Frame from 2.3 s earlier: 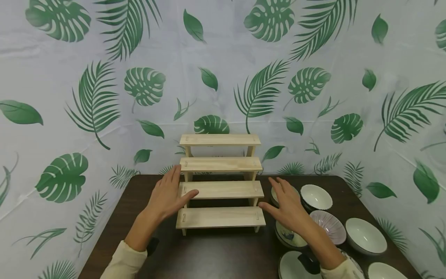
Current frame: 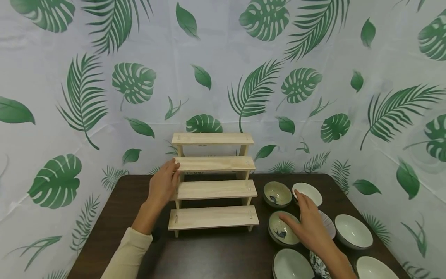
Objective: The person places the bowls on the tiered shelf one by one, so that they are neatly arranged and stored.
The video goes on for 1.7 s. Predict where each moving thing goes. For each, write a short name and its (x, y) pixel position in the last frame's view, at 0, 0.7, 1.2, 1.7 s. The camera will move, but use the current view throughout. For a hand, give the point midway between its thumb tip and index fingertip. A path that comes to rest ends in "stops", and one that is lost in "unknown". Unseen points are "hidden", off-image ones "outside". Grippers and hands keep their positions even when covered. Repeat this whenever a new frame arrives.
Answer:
right hand: (290, 202) (306, 213) (318, 221) (328, 229)

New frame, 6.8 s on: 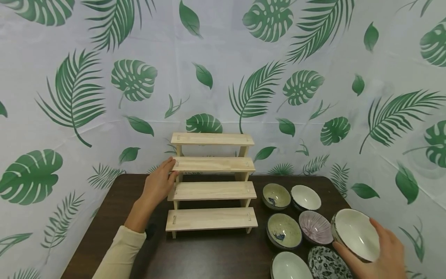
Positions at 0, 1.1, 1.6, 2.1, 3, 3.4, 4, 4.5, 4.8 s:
white bowl with dark rim: (356, 235) (317, 206) (298, 190) (276, 182) (247, 168) (238, 159) (223, 142) (208, 134) (198, 130)
right hand: (356, 230) (316, 201) (296, 187) (274, 179) (247, 166) (238, 157) (223, 141) (209, 131) (200, 128)

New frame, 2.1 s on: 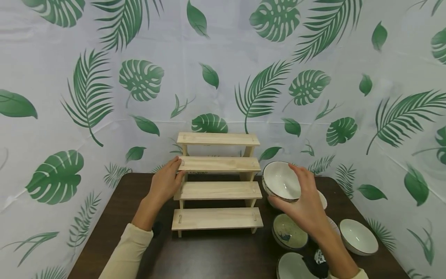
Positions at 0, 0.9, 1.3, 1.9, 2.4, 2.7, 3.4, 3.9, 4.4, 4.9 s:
white bowl with dark rim: (282, 182) (253, 168) (244, 159) (229, 142) (214, 133) (204, 129) (193, 128) stops
right hand: (280, 180) (253, 166) (244, 157) (229, 140) (215, 131) (206, 127) (195, 124) stops

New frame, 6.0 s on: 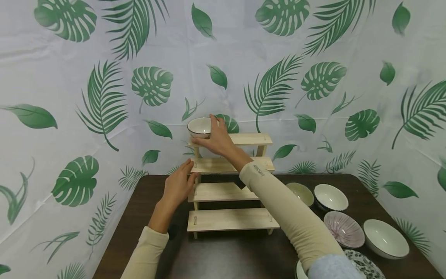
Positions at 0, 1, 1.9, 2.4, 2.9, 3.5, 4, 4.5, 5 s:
right hand: (204, 126) (217, 132) (226, 152) (231, 157) (237, 161) (247, 167) (255, 171) (265, 176) (274, 180)

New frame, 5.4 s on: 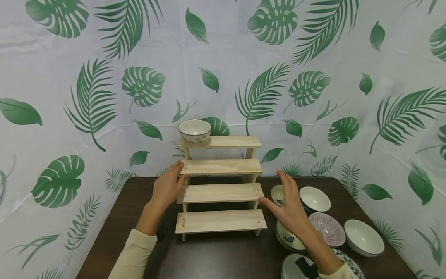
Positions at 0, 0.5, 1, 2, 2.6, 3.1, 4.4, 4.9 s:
right hand: (271, 184) (278, 188) (290, 190) (306, 208) (313, 217) (319, 225) (334, 252) (341, 261)

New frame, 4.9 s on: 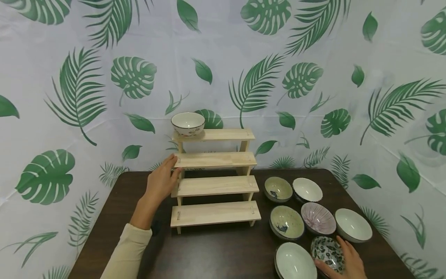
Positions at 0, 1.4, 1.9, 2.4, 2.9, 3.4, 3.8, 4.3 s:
black-and-white floral bowl: (328, 254) (332, 257) (335, 249) (328, 235) (320, 226) (312, 214) (297, 204) (276, 186)
right hand: (331, 248) (334, 253) (337, 243) (328, 225) (314, 213) (302, 201) (290, 190) (275, 176)

